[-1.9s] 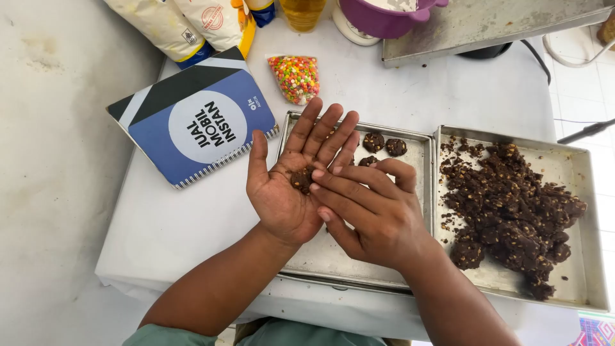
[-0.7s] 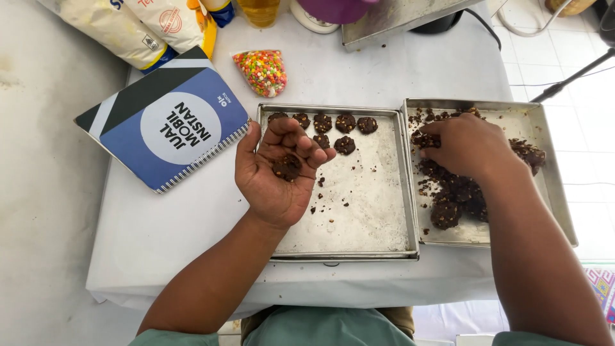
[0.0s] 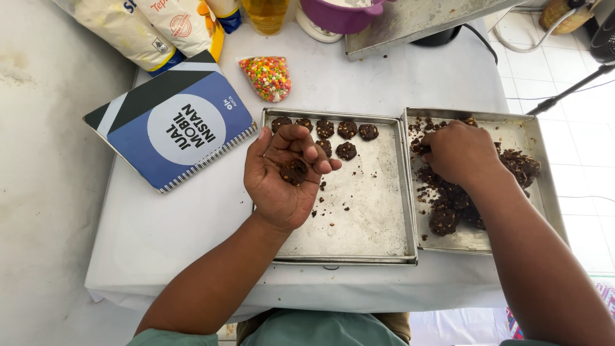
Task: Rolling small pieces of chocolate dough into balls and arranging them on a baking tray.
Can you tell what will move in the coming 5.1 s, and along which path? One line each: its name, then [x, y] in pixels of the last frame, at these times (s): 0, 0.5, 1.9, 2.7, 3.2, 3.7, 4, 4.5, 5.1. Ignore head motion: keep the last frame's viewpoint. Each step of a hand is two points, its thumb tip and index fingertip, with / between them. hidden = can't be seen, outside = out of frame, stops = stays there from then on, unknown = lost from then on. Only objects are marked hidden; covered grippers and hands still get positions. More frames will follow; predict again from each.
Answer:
small chocolate dough ball: [294, 172] [293, 172] [295, 171] [275, 170] [277, 165] [279, 161] [280, 158] [282, 162] [277, 163]
left hand: [268, 131]/[303, 135] [263, 133]/[302, 134] [254, 126]/[309, 100] [231, 133]/[280, 96] [231, 125]/[284, 86] stops
right hand: [427, 157]/[435, 154] [435, 152]/[430, 143] [407, 140]/[411, 127] [289, 190]/[279, 161] [273, 218]/[260, 168] [289, 212]/[278, 162] [298, 193]/[289, 160] [300, 192]/[291, 165] [293, 199]/[279, 168]

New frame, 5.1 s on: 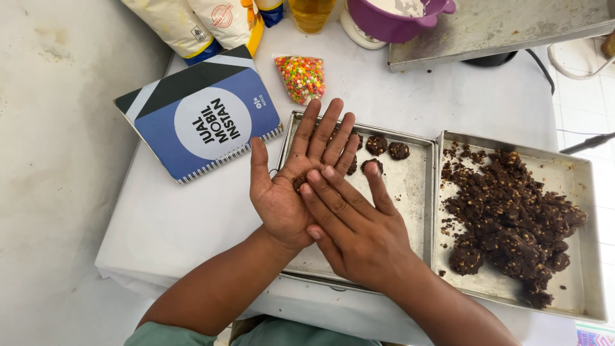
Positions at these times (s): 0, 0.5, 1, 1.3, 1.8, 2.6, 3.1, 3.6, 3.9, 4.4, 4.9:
small chocolate dough ball: [302, 183] [308, 191] [306, 185] [322, 192] [328, 203] [316, 189] hidden hidden hidden [314, 191] [317, 191]
left hand: [256, 138]/[319, 100] [251, 140]/[323, 98] [245, 140]/[312, 98] [286, 134]/[350, 115] [306, 136]/[369, 130] [288, 135]/[343, 123] [305, 138]/[349, 149] [291, 140]/[345, 150] [275, 139]/[334, 136] [256, 139]/[327, 101] [268, 134]/[337, 104]
right hand: [313, 224]/[302, 188] [318, 223]/[316, 173] [333, 198]/[327, 190] [345, 199]/[334, 191] [333, 208]/[324, 190] [323, 217]/[319, 189] [328, 214]/[317, 191] [321, 224]/[312, 197] [317, 225]/[306, 196] [313, 245]/[330, 198] [327, 211]/[327, 181]

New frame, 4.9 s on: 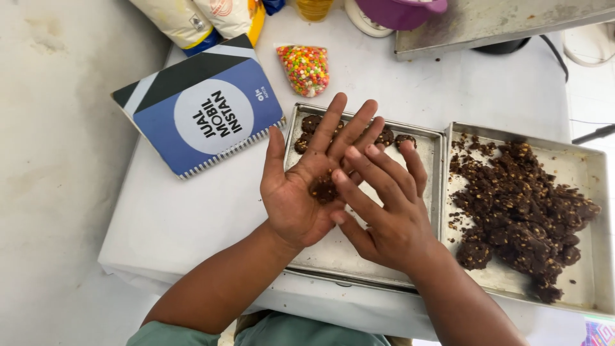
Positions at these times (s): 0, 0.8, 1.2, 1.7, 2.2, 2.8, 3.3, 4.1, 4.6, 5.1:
small chocolate dough ball: [324, 188] [325, 184] [326, 189] [322, 191] [308, 182] [307, 182] [307, 183] [311, 184] [319, 194] [323, 202]
left hand: [273, 129]/[345, 97] [305, 135]/[350, 134] [303, 143]/[347, 131] [301, 143]/[344, 130] [251, 137]/[316, 113] [248, 139]/[311, 116] [247, 139]/[312, 112] [250, 136]/[323, 107] [267, 142]/[337, 119] [270, 150]/[350, 128]
right hand: [335, 209]/[335, 178] [482, 151]/[483, 158] [506, 163]/[506, 156] [483, 151]/[475, 144] [433, 167]/[428, 152] [327, 181]/[326, 183] [331, 183]/[319, 178] [446, 151]/[444, 143] [366, 206]/[366, 196] [341, 193]/[338, 185]

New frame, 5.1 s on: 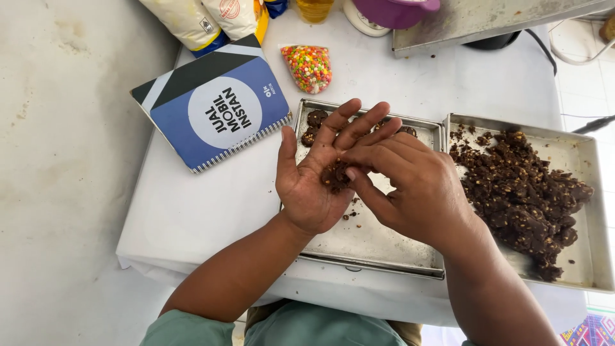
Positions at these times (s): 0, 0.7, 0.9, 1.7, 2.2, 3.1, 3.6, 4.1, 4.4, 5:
small chocolate dough ball: [335, 175] [320, 170] hidden hidden hidden hidden hidden hidden [318, 170] hidden
left hand: [286, 128]/[359, 105] [276, 118]/[341, 99] [274, 116]/[340, 95] [279, 116]/[347, 99] [258, 118]/[321, 87] [261, 113]/[318, 73] [279, 109]/[345, 82] [274, 113]/[338, 83] [270, 125]/[315, 80] [267, 116]/[319, 77]
right hand: [351, 166]/[349, 158] [325, 177]/[316, 151] [329, 176]/[311, 165] [346, 183]/[317, 170] [296, 217]/[289, 155] [294, 211]/[296, 145] [349, 178]/[313, 155] [323, 184]/[305, 164] [314, 177]/[308, 160] [320, 178]/[302, 167]

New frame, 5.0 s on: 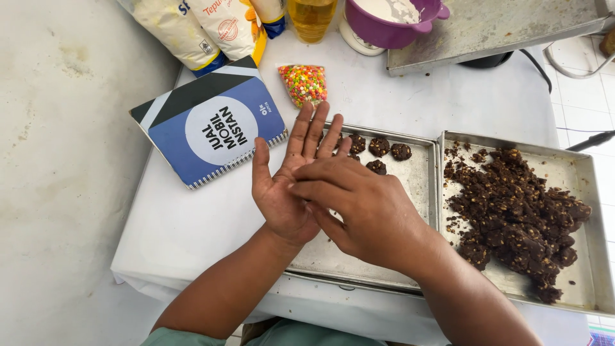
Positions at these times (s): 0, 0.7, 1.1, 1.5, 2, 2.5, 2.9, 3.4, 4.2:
left hand: [259, 139]/[311, 101] [266, 139]/[325, 107] [264, 139]/[323, 109] [268, 138]/[323, 113] [268, 139]/[321, 113] [268, 141]/[326, 113] stops
right hand: [311, 201]/[293, 190] [321, 203]/[298, 185] [314, 211]/[300, 186] [534, 321]/[535, 301] [525, 308]/[511, 307] [348, 225]/[347, 204] [311, 205]/[303, 182] [320, 204]/[304, 192] [326, 207]/[307, 193]

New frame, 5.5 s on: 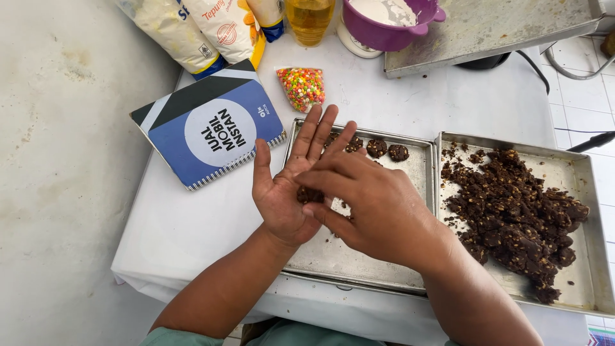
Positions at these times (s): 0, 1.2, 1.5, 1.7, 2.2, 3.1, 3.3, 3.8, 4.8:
small chocolate dough ball: [310, 194] [397, 171] [398, 172] [393, 172] stops
left hand: [263, 140]/[324, 107] [243, 156]/[286, 119] [241, 157]/[291, 125] [238, 159]/[292, 127] [238, 158]/[294, 130] [244, 162]/[302, 136] [242, 162]/[302, 136] [245, 161]/[304, 135] [224, 145]/[288, 137]
right hand: [312, 206]/[301, 181] [400, 175]/[397, 156] [411, 176]/[403, 163] [396, 180]/[394, 161] [385, 206]/[400, 178] unknown

